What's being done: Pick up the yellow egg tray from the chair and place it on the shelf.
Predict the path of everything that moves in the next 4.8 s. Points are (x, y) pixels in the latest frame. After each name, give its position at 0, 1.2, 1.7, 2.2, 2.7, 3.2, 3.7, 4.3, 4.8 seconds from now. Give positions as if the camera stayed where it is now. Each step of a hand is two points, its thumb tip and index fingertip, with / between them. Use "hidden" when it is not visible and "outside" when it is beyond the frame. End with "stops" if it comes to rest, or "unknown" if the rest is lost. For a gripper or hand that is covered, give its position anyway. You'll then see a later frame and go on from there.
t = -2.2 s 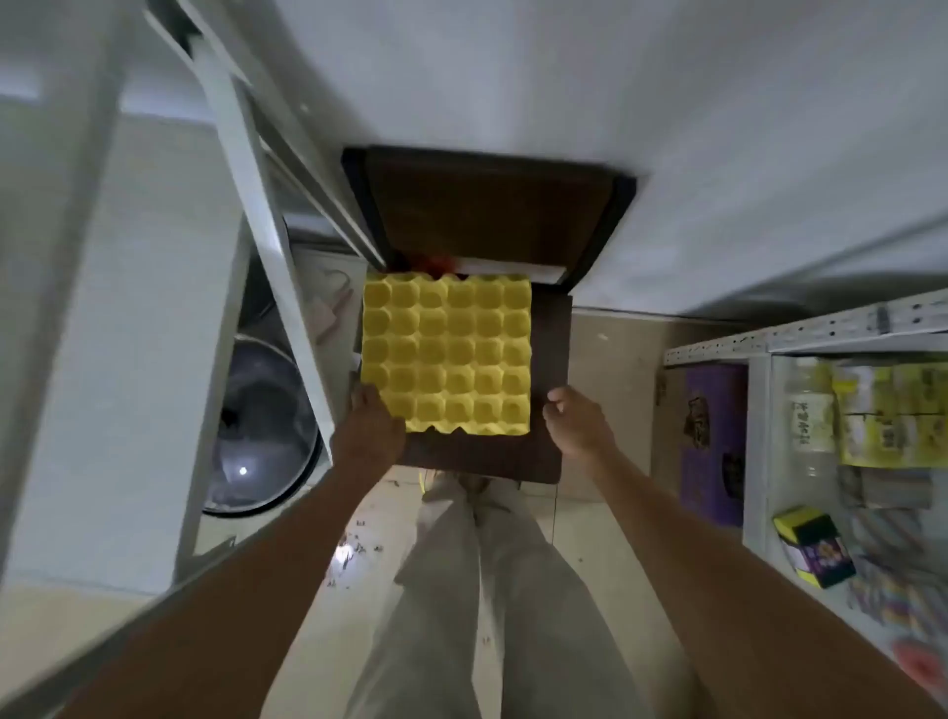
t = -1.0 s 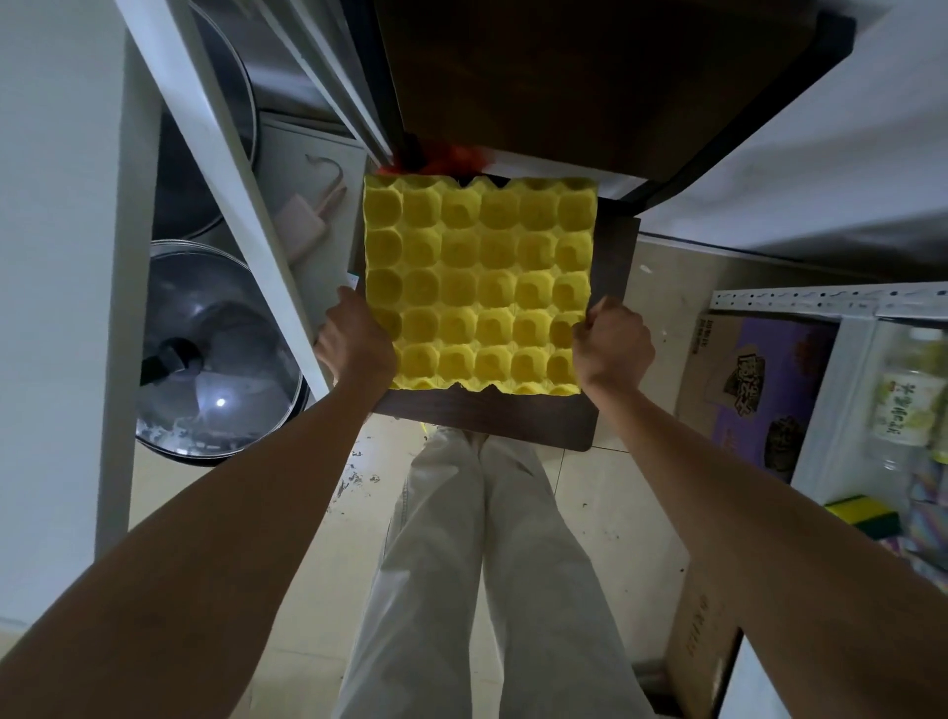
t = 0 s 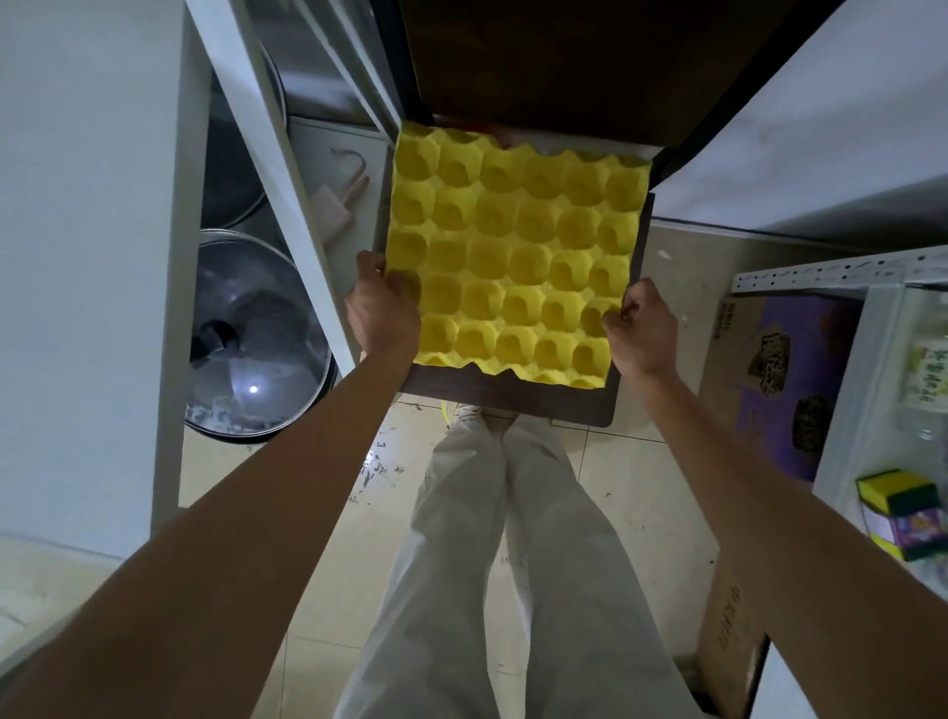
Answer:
yellow egg tray: (511, 255) outside hidden hidden hidden outside outside outside outside
left hand: (388, 282)/(387, 271) outside unknown
right hand: (613, 318)/(621, 312) outside unknown

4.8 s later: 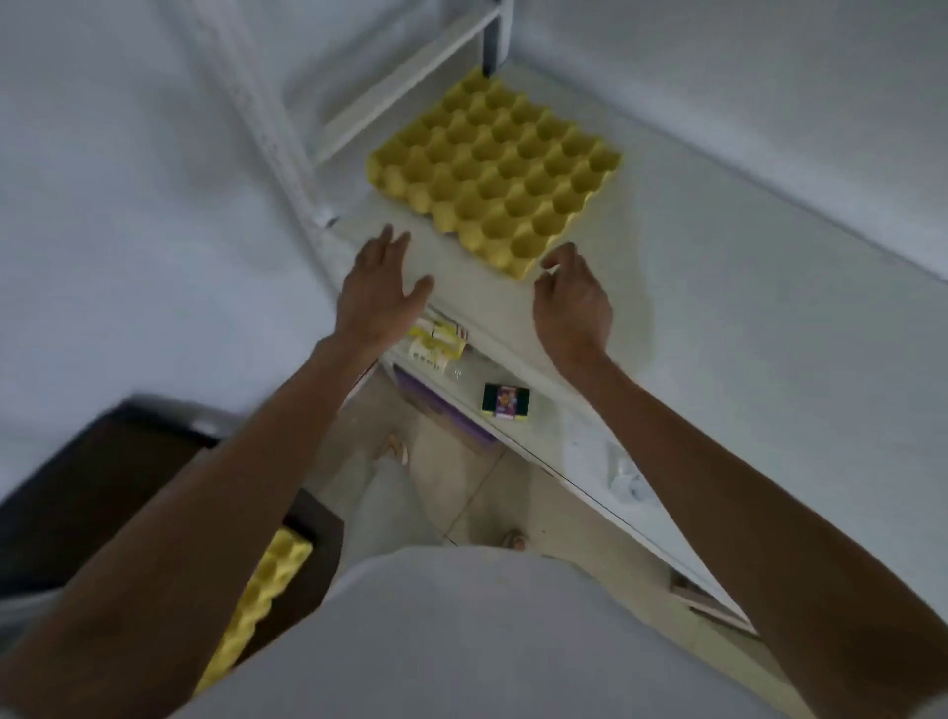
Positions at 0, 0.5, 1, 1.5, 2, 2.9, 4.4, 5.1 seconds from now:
yellow egg tray: (259, 600) (259, 600) (259, 600) (259, 600) (259, 600) (204, 570) (215, 573) (206, 575)
left hand: (429, 279)/(404, 238) (334, 593)/(291, 566) outside outside (197, 680)/(176, 681) (151, 682)/(162, 670) (169, 663)/(162, 671) (152, 672)/(155, 667)
right hand: (553, 278)/(552, 266) (366, 532)/(374, 510) outside/(351, 687) (283, 648)/(290, 602) (254, 572)/(257, 545) (264, 514)/(272, 511) (272, 519)/(279, 512) (266, 532)/(277, 526)

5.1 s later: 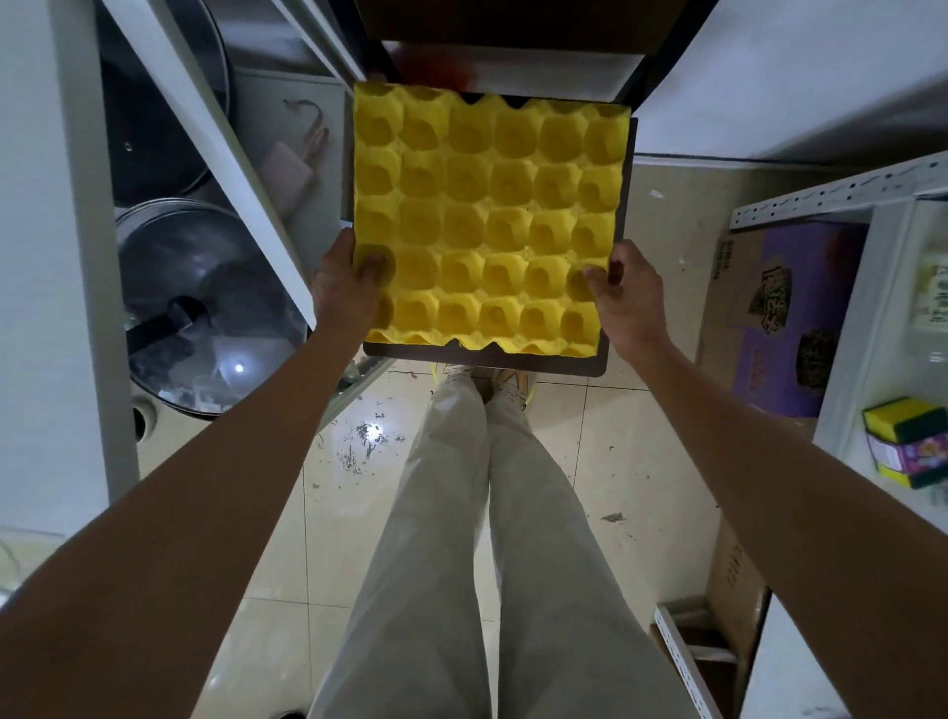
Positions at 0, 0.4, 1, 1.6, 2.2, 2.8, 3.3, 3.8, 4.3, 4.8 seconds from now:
yellow egg tray: (486, 222) (498, 263) (604, 423) outside outside outside outside outside outside outside
left hand: (368, 262)/(371, 257) (384, 287)/(386, 263) (499, 383)/(500, 337) outside outside outside outside unknown
right hand: (587, 263)/(605, 272) (606, 326)/(621, 332) (679, 559)/(678, 574) outside outside outside outside outside outside outside

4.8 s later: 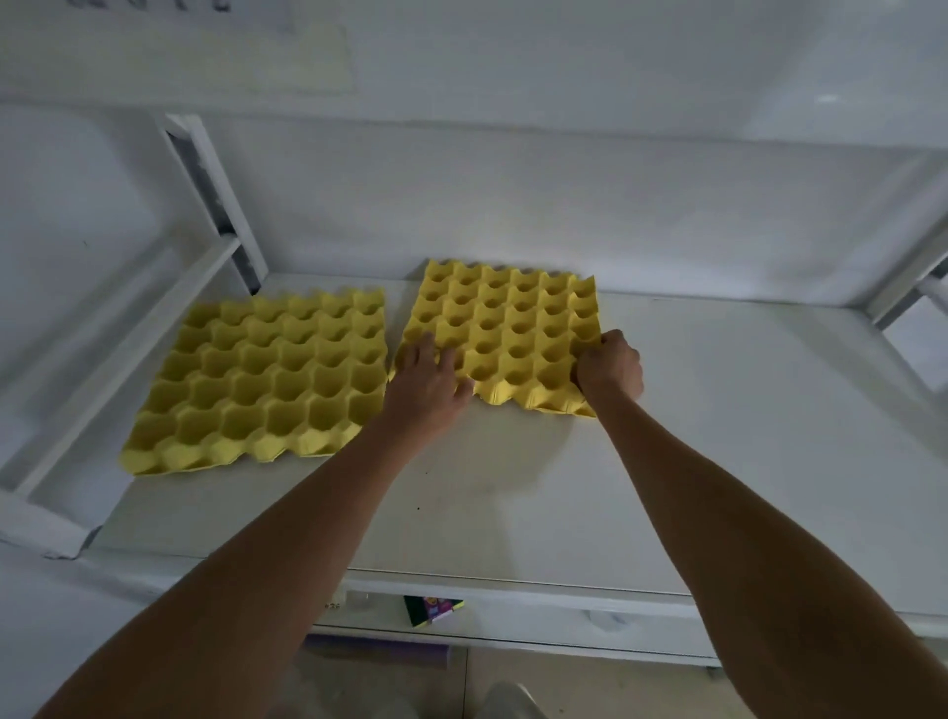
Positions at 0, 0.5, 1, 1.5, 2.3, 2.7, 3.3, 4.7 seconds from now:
yellow egg tray: (267, 378) (266, 374) (274, 357) stops
left hand: (466, 377)/(449, 349) (371, 373)/(356, 364) (370, 366)/(359, 363) (360, 367)/(353, 360) (360, 433)/(330, 401) outside outside outside
right hand: (603, 350)/(599, 348) (609, 344)/(605, 336) (600, 340)/(597, 339) (577, 338)/(592, 334) (455, 363)/(452, 321) (357, 673)/(317, 592) outside outside

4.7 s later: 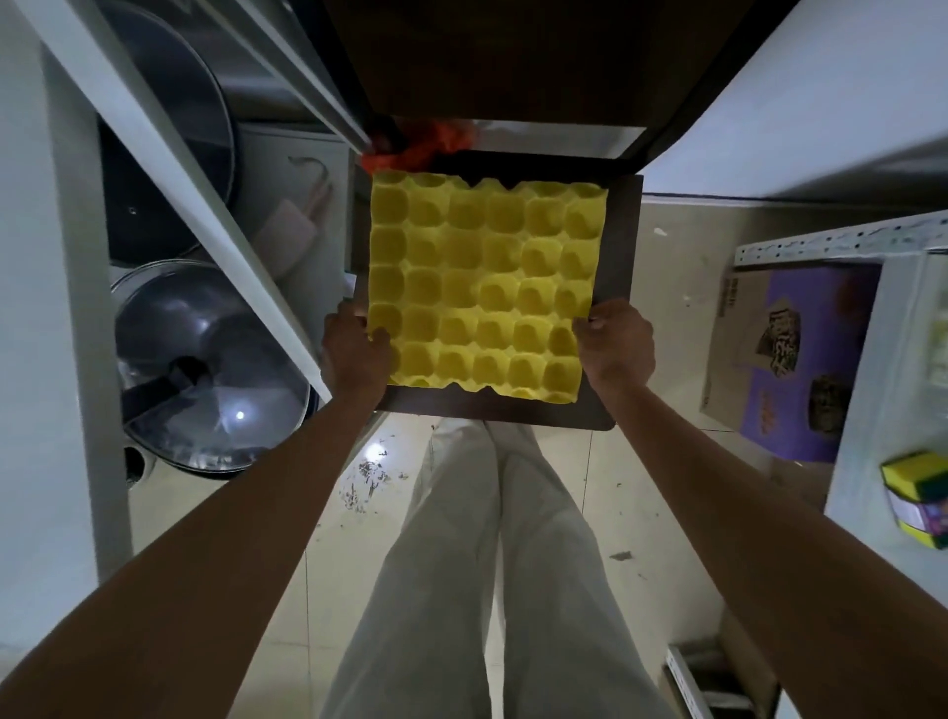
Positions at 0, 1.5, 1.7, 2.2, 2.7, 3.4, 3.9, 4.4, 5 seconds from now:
yellow egg tray: (483, 286) (489, 301) (492, 298) (500, 303) (615, 402) outside outside outside outside
left hand: (377, 332)/(372, 317) (383, 331)/(389, 307) (379, 336)/(390, 308) (389, 319)/(392, 304) (500, 333)/(486, 314) outside outside outside outside
right hand: (587, 322)/(588, 320) (593, 328)/(591, 319) (596, 339)/(593, 314) (595, 307)/(592, 316) (783, 512)/(737, 488) outside outside outside outside

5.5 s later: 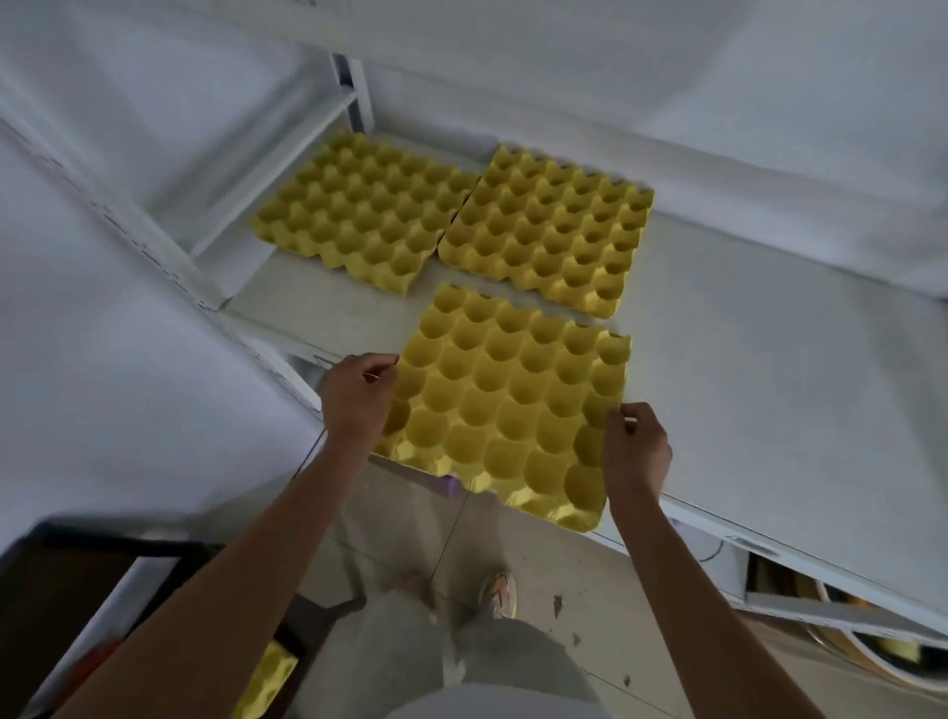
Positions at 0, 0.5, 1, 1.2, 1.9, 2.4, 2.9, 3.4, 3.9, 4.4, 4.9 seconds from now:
yellow egg tray: (504, 403) (493, 379) (490, 372) (490, 370) (481, 355) (481, 355) (481, 355) hidden hidden hidden hidden
yellow egg tray: (267, 679) (267, 679) (267, 679) (267, 679) (267, 679) (267, 679) (267, 679) (267, 679) (237, 665) (252, 650) (239, 647)
left hand: (393, 368)/(400, 358) (375, 335)/(380, 330) (369, 328)/(376, 324) (369, 328)/(375, 324) (318, 411)/(303, 394) outside outside outside outside outside outside
right hand: (622, 410)/(613, 412) (586, 393)/(576, 395) (578, 386)/(573, 391) (577, 387)/(572, 390) (471, 394)/(487, 347) outside/(207, 679) outside (239, 715)/(259, 713) (240, 632)/(247, 621) (253, 622)/(258, 621) (245, 613)/(249, 606)

